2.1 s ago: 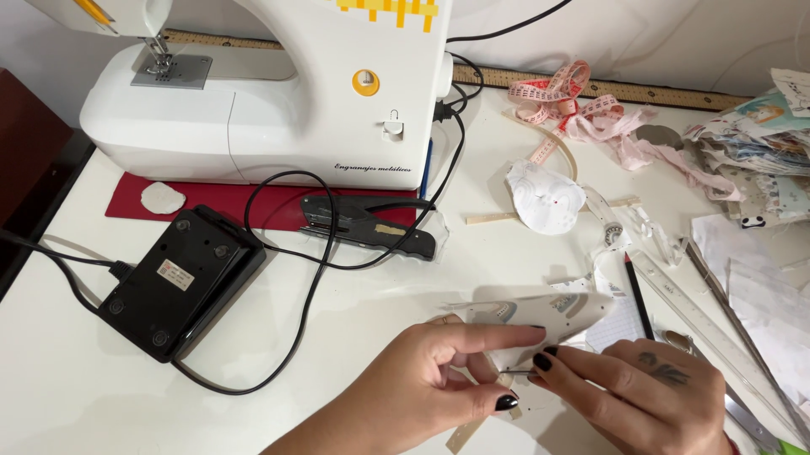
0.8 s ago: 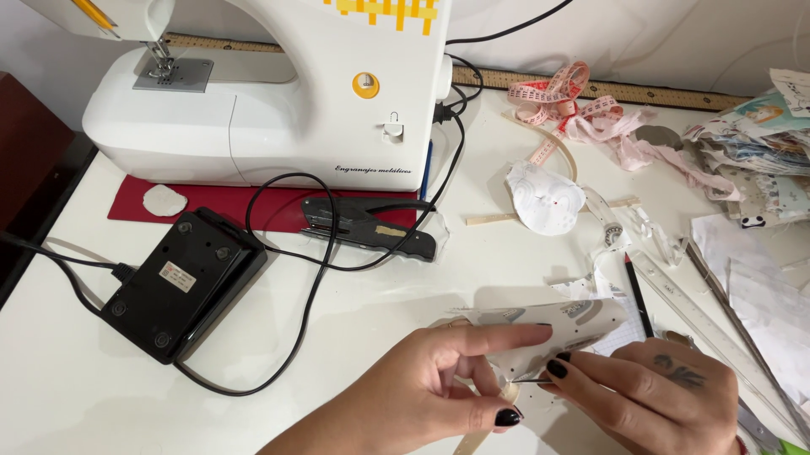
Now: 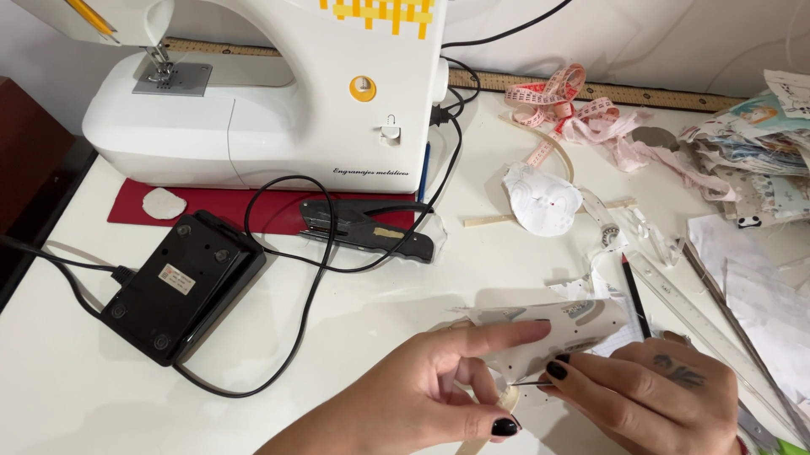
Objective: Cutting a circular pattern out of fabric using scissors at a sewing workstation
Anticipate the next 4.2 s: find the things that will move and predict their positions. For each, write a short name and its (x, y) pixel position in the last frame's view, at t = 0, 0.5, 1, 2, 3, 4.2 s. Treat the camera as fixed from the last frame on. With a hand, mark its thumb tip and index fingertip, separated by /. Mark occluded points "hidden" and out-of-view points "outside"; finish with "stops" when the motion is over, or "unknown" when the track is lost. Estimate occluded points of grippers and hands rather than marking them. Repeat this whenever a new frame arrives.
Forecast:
white rainbow-print fabric piece: (559, 329) (556, 331) (554, 331) (557, 349) (556, 344) (552, 327)
dark-handled thread snips: (537, 383) (541, 386) (545, 387) (640, 293) (657, 358) (541, 366)
long beige strip: (509, 399) (509, 404) (512, 409) (516, 434) (470, 415) (473, 428)
left hand: (503, 423)/(541, 329) (507, 437)/(542, 323) (507, 441)/(542, 317) outside/(542, 313) (502, 384)/(532, 343) (507, 397)/(532, 326)
right hand: (559, 380)/(553, 376) (565, 386)/(556, 378) (581, 394)/(560, 377) (598, 334)/(613, 306) (632, 362)/(644, 328) (562, 370)/(557, 361)

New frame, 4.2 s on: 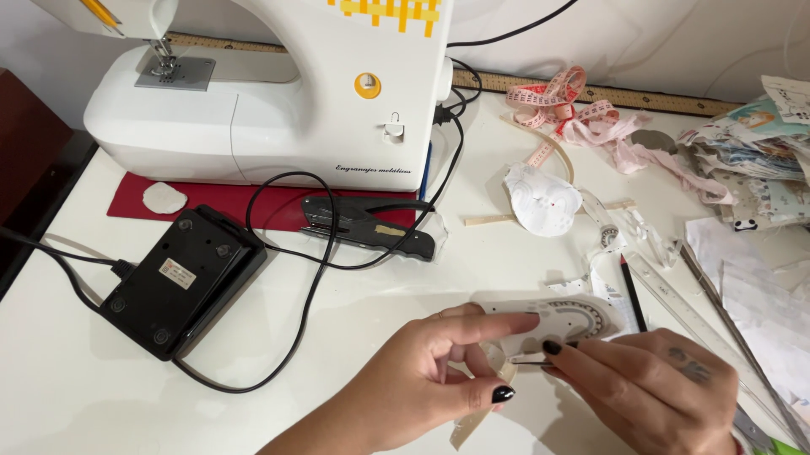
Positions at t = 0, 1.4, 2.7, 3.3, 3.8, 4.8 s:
white rainbow-print fabric piece: (552, 325) (558, 328) (556, 324) (573, 326) (563, 333) (555, 327)
dark-handled thread snips: (540, 363) (539, 372) (675, 334) (706, 305) (676, 315) (535, 373)
long beige strip: (472, 423) (511, 401) (511, 409) (503, 382) (472, 411) (477, 430)
left hand: (506, 393)/(532, 323) (502, 427)/(541, 314) (498, 446)/(533, 303) (479, 411)/(536, 335) (494, 380)/(531, 367) (508, 396)/(544, 336)
right hand: (561, 366)/(556, 357) (563, 369)/(556, 365) (631, 354)/(656, 309) (642, 318)/(683, 311) (621, 330)/(651, 321) (541, 368)/(548, 364)

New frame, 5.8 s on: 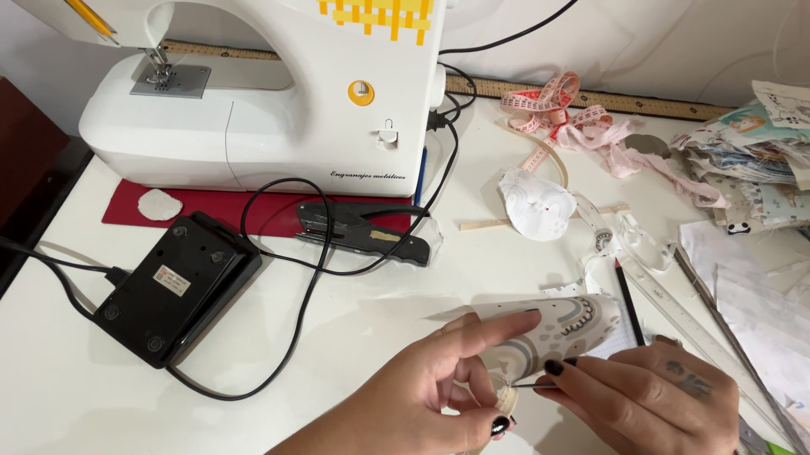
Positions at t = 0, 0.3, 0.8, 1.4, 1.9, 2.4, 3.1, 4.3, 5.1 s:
white rainbow-print fabric piece: (547, 332) (549, 332) (551, 330) (554, 331) (547, 329) (583, 339) (563, 343) (555, 335) (556, 333)
dark-handled thread snips: (538, 385) (538, 386) (545, 388) (542, 397) (660, 353) (707, 308) (663, 361) (540, 381) (541, 386)
long beige strip: (506, 401) (505, 404) (512, 414) (512, 423) (513, 422) (484, 401) (487, 434) (493, 423) (502, 403)
left hand: (496, 422)/(531, 320) (493, 426)/(531, 318) (501, 442)/(534, 314) (508, 452)/(536, 308) (507, 453)/(530, 305) (468, 420)/(546, 380) (502, 401)/(540, 359) (498, 412)/(536, 324) (492, 428)/(526, 308)
right hand: (535, 374)/(557, 374) (535, 374)/(552, 374) (545, 385)/(567, 377) (544, 388)/(561, 383) (633, 362)/(641, 337) (645, 327)/(679, 312) (621, 380)/(634, 340) (546, 372)/(561, 374) (546, 376)/(568, 379)

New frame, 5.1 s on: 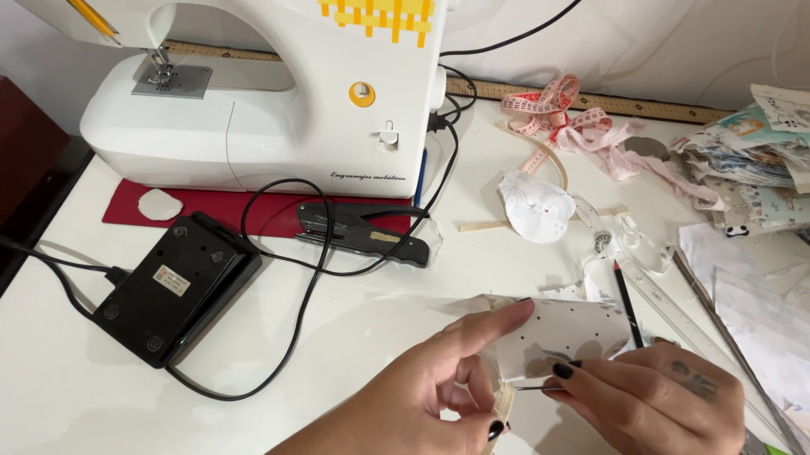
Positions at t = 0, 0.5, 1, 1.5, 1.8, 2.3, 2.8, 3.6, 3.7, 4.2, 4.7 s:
white rainbow-print fabric piece: (557, 335) (558, 341) (557, 336) (561, 336) (560, 338) (568, 352) (559, 347) stops
dark-handled thread snips: (542, 388) (526, 391) (536, 395) (535, 397) (635, 313) (678, 302) (660, 307) (528, 380) stops
long beige strip: (502, 404) (506, 415) (507, 419) (509, 426) (501, 416) (516, 412) (484, 433) (493, 428) stops
left hand: (492, 429)/(527, 310) (504, 445)/(537, 318) (506, 447)/(534, 308) outside/(537, 309) (500, 447)/(527, 304) (498, 428)/(559, 388) (500, 401)/(540, 361) (501, 396)/(536, 347) (499, 398)/(538, 347) (496, 408)/(544, 347) (491, 413)/(543, 339)
right hand: (546, 378)/(568, 380) (534, 385)/(547, 382) (548, 386)/(564, 385) (552, 398)/(563, 389) (623, 339)/(626, 300) (621, 323)/(655, 312) (634, 326)/(647, 297) (559, 382)/(551, 376) (565, 385)/(549, 376) (567, 395)/(544, 379) (559, 384)/(554, 379)

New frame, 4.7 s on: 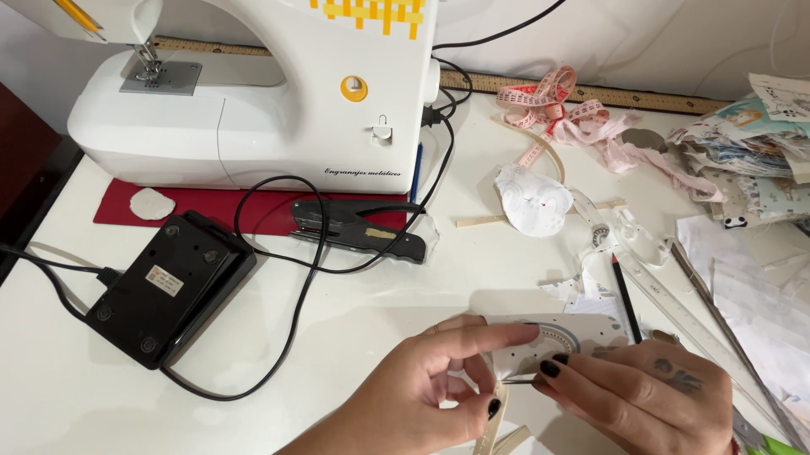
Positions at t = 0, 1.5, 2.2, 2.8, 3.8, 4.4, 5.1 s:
white rainbow-print fabric piece: (549, 341) (550, 336) (551, 336) (551, 333) (556, 344) (535, 323) (536, 320)
dark-handled thread snips: (521, 382) (530, 386) (531, 389) (532, 391) (695, 327) (582, 391) (517, 364)
long beige strip: (489, 430) (499, 410) (499, 413) (503, 417) (479, 440) stops
left hand: (486, 410)/(538, 335) (488, 426)/(530, 314) (489, 426)/(532, 314) (495, 440)/(533, 310) (492, 387)/(527, 369) (490, 384)/(523, 336) (493, 386)/(525, 336)
right hand: (554, 380)/(549, 375) (549, 384)/(561, 378) (547, 389)/(557, 383) (547, 398)/(558, 390) (623, 342)/(667, 327) (574, 397)/(595, 361) (544, 359)/(537, 360)

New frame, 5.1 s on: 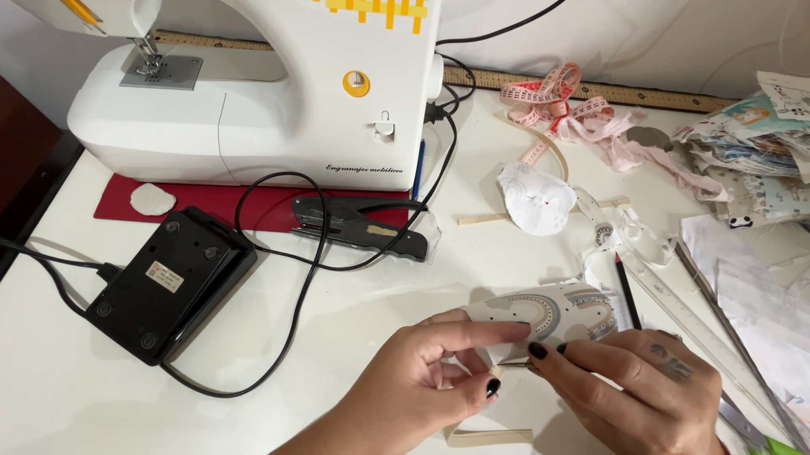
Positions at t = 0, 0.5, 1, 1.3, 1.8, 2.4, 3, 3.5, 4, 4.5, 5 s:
white rainbow-print fabric piece: (539, 320) (542, 321) (543, 326) (544, 323) (549, 324) (550, 329) (551, 330) (545, 333) (547, 320) (571, 320) (612, 368)
dark-handled thread snips: (520, 364) (528, 368) (524, 368) (522, 370) (529, 372) (526, 378) (534, 385) (524, 387) (567, 389) (702, 298) (708, 277)
long beige strip: (481, 437) (483, 439) (484, 439) (487, 440) (491, 440) (504, 404) (505, 407) (503, 414) (509, 435) (470, 429) (215, 345)
left hand: (495, 386)/(528, 336) (497, 393)/(529, 329) (498, 396)/(529, 327) (496, 407)/(532, 320) (489, 417)/(528, 311) (492, 430)/(532, 313) (490, 435)/(531, 309) (501, 438)/(538, 319) outside/(526, 293) (451, 419)/(507, 309) outside/(429, 296)
right hand: (547, 359)/(540, 360) (550, 362)/(545, 361) (558, 365)/(543, 365) (552, 370)/(540, 366) (562, 367)/(548, 365) (559, 370)/(544, 368) (571, 367)/(554, 374) (579, 390)/(542, 378) (581, 382)/(583, 366) (626, 317)/(666, 306) (634, 331)/(656, 295)

